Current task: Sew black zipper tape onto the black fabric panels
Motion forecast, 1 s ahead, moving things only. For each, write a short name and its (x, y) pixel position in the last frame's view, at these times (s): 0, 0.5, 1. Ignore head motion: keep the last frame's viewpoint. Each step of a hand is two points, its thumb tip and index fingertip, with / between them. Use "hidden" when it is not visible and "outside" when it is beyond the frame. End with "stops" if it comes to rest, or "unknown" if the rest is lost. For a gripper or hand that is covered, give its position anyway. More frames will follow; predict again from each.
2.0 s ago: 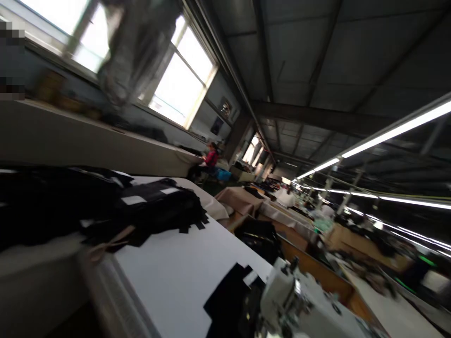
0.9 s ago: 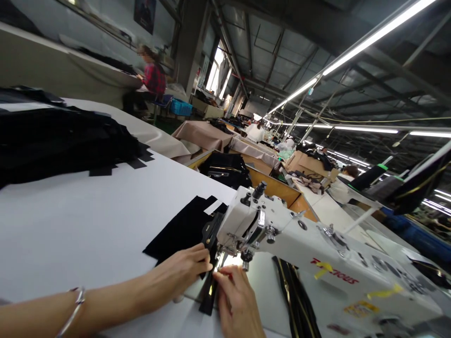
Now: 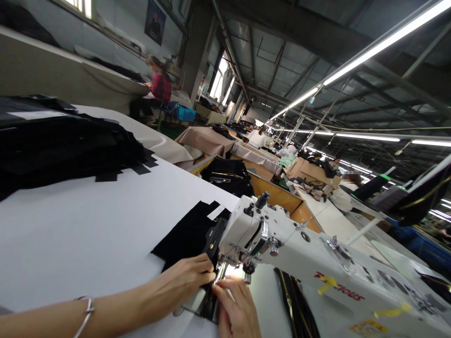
black zipper tape with gold teeth: (211, 286) (213, 275) (213, 272)
right hand: (225, 306)/(209, 290) (227, 304)/(214, 279) (228, 302)/(216, 276)

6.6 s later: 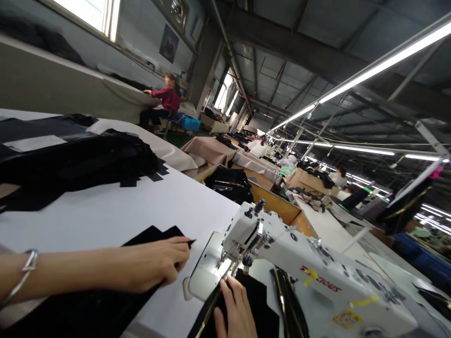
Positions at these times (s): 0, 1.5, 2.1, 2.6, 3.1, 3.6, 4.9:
black fabric panel: (134, 286) (199, 281) (199, 281) (198, 280) (195, 278) (197, 274) (200, 273)
black zipper tape with gold teeth: (209, 312) (213, 302) (212, 303) (213, 303) (212, 303) (212, 300) (214, 296)
left hand: (178, 272)/(161, 287) (194, 297)/(221, 295) (195, 301)/(223, 297) (192, 300)/(219, 296) (209, 291)/(222, 287) (212, 286)/(219, 287) (212, 281)/(222, 283)
right hand: (224, 313)/(227, 285) (215, 322)/(210, 301) (218, 326)/(211, 301) (215, 329)/(209, 304) (226, 291)/(223, 268) (226, 283)/(225, 264) (222, 304)/(221, 275)

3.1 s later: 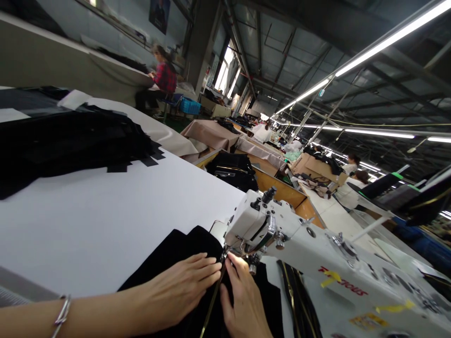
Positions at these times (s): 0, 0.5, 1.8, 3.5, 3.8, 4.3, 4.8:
black fabric panel: (194, 272) (197, 266) (200, 266) hidden (186, 276) (191, 266) (194, 256)
black zipper tape with gold teeth: (214, 299) (214, 294) (215, 290) hidden (218, 284) (222, 273) (223, 268)
left hand: (209, 288)/(224, 282) (213, 280)/(221, 280) (213, 275)/(224, 276) unknown
right hand: (229, 285)/(225, 259) (228, 276)/(228, 255) (224, 298)/(223, 268) unknown

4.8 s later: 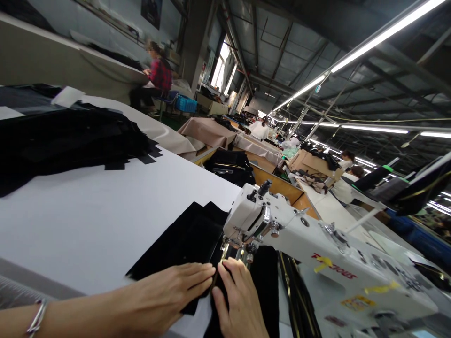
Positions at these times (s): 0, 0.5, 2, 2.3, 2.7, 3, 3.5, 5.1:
black fabric panel: (194, 249) (196, 244) (201, 232) (202, 232) (202, 232) (202, 232) (201, 231) (206, 223)
black zipper tape with gold teeth: (222, 259) (221, 258) (223, 252) (224, 254) (224, 254) (224, 253) (224, 253) (223, 243)
left hand: (171, 307)/(214, 285) (174, 303)/(216, 283) (204, 266)/(214, 277) (204, 268)/(216, 276) (206, 271)/(214, 279) (205, 267)/(214, 279) (203, 267)/(216, 277) (213, 265)/(225, 259)
right hand: (220, 291)/(217, 268) (220, 298)/(217, 268) (233, 278)/(223, 267) (238, 273)/(227, 269) (233, 276)/(222, 267) (234, 276)/(222, 268) (239, 274)/(225, 271) (235, 269)/(225, 248)

